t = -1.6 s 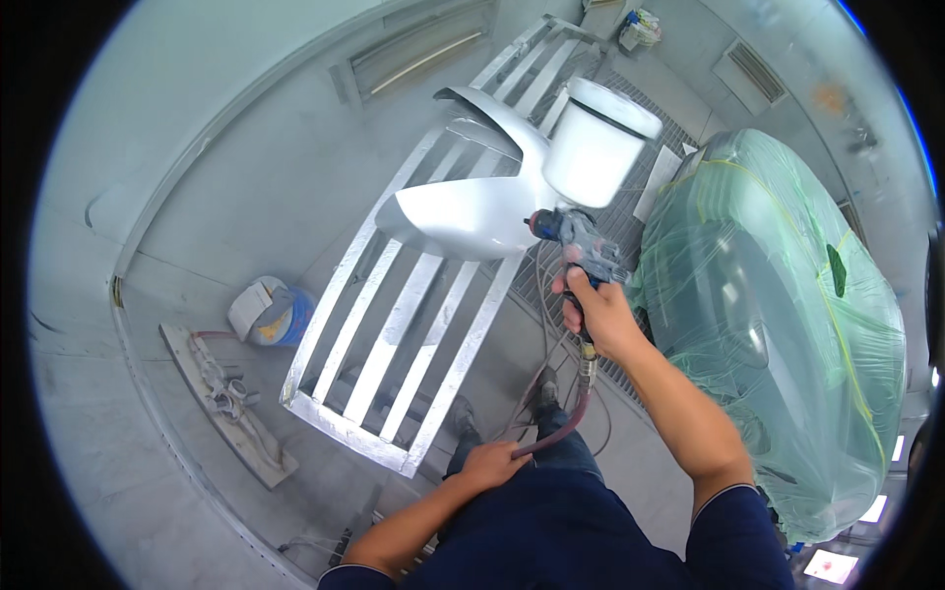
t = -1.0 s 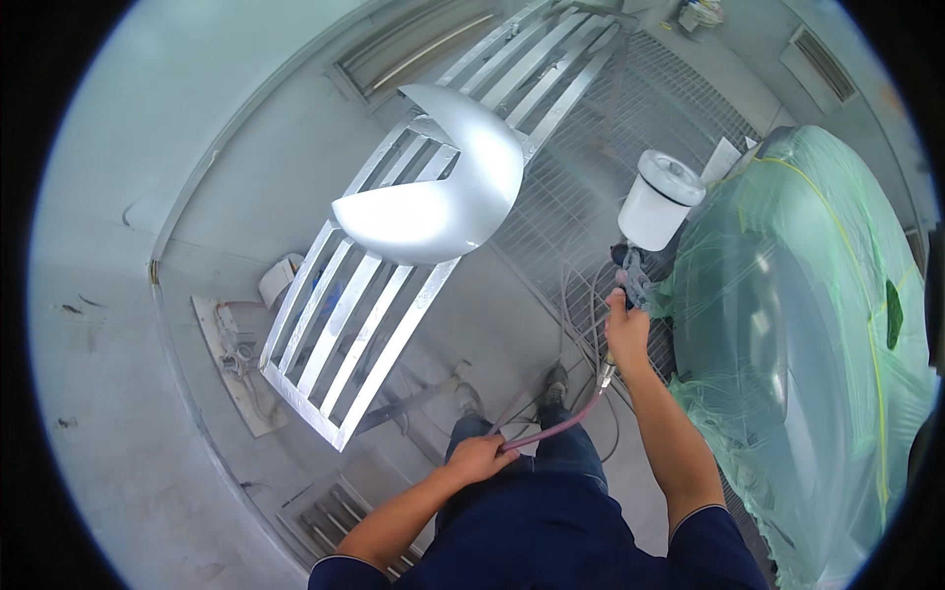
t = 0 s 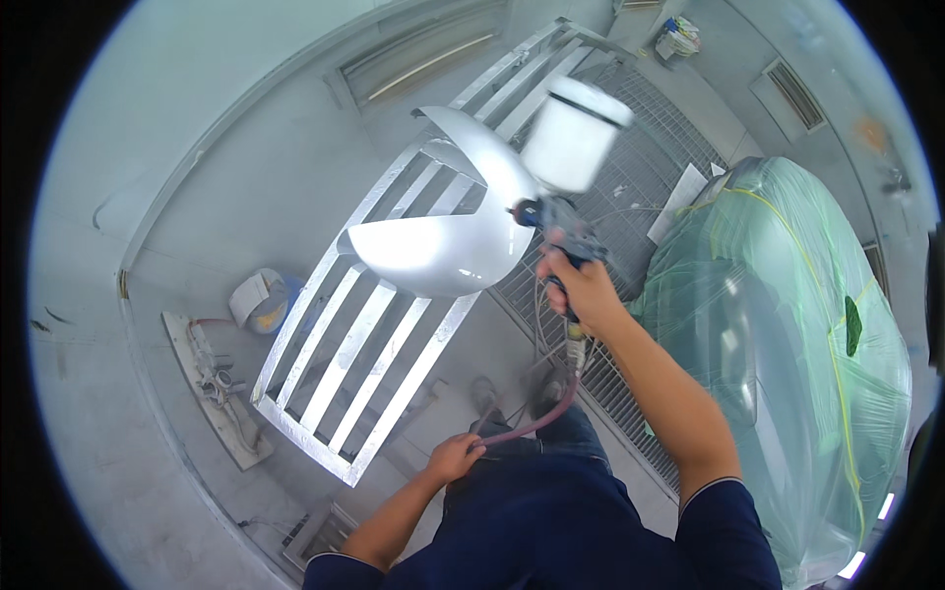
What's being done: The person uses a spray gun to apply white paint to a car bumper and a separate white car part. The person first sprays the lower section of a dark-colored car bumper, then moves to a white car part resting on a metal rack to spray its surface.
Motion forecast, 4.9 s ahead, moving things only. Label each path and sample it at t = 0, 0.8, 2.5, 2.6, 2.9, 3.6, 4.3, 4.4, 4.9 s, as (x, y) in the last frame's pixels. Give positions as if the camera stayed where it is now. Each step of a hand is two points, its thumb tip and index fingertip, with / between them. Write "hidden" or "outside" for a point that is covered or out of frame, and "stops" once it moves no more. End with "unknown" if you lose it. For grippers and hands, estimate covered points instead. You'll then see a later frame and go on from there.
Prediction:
spray gun with white paint cup: (558, 195) (484, 144) (437, 77) (431, 63) (400, 39) (629, 179) (403, 39) (385, 46) (549, 122)
pink air hose: (543, 420) (547, 400) (642, 142) (639, 136) (599, 88) (646, 117) (589, 60) (577, 57) (638, 86)
left hand: (484, 449)/(479, 440) (503, 440)/(496, 433) (647, 220)/(642, 232) (649, 213)/(645, 225) (649, 148)/(650, 161) (686, 161)/(689, 169) (639, 87)/(646, 99) (629, 80)/(637, 93) (680, 119)/(685, 131)
right hand: (551, 252)/(545, 253) (510, 214)/(504, 237) (508, 84)/(495, 97) (494, 70)/(484, 82) (448, 44)/(434, 45) (625, 147)/(619, 159) (442, 45)/(443, 55) (426, 51)/(420, 60) (570, 101)/(551, 107)

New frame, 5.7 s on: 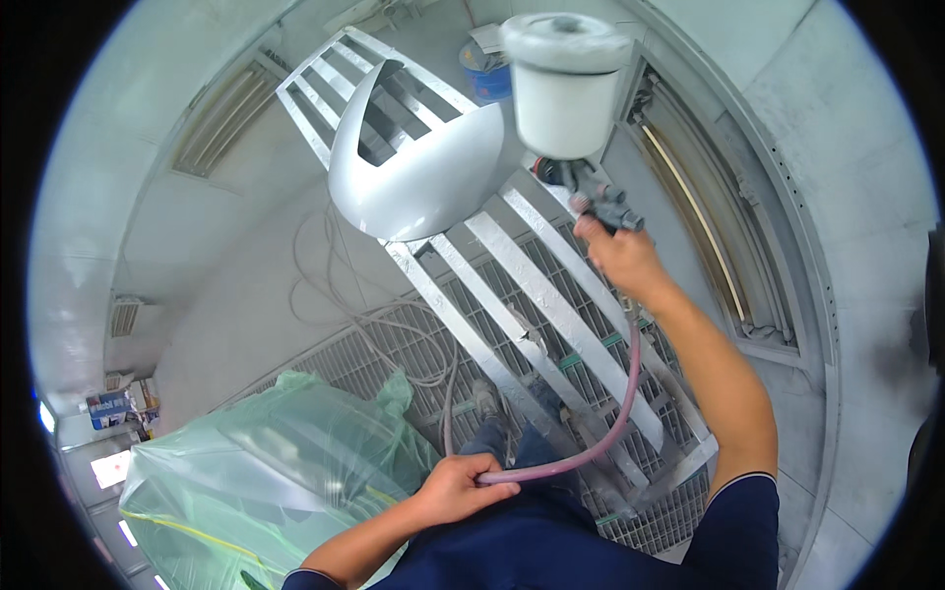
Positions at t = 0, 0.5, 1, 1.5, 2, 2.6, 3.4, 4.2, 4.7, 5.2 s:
spray gun with white paint cup: (571, 159) (609, 75) (593, 151) (591, 65) (564, 146) (542, 213) (420, 403) (418, 417) stops
pink air hose: (605, 442) (641, 382) (641, 443) (629, 384) (666, 434) (522, 483) (473, 484) hidden hidden hidden
left hand: (515, 488)/(497, 485) (556, 455)/(538, 457) (532, 484)/(517, 482) (539, 461)/(526, 462) (560, 480)/(545, 472) (392, 503)/(375, 493) (450, 477)/(452, 463) (457, 493)/(454, 484) (458, 488)/(459, 479) (459, 494)/(464, 481)
right hand: (581, 221)/(581, 228) (623, 138)/(613, 125) (611, 216)/(592, 204) (601, 122)/(592, 119) (615, 209)/(598, 210) (541, 273)/(541, 254) (453, 432)/(449, 391) (452, 432)/(449, 408) (455, 429)/(452, 404) (450, 439)/(446, 414)

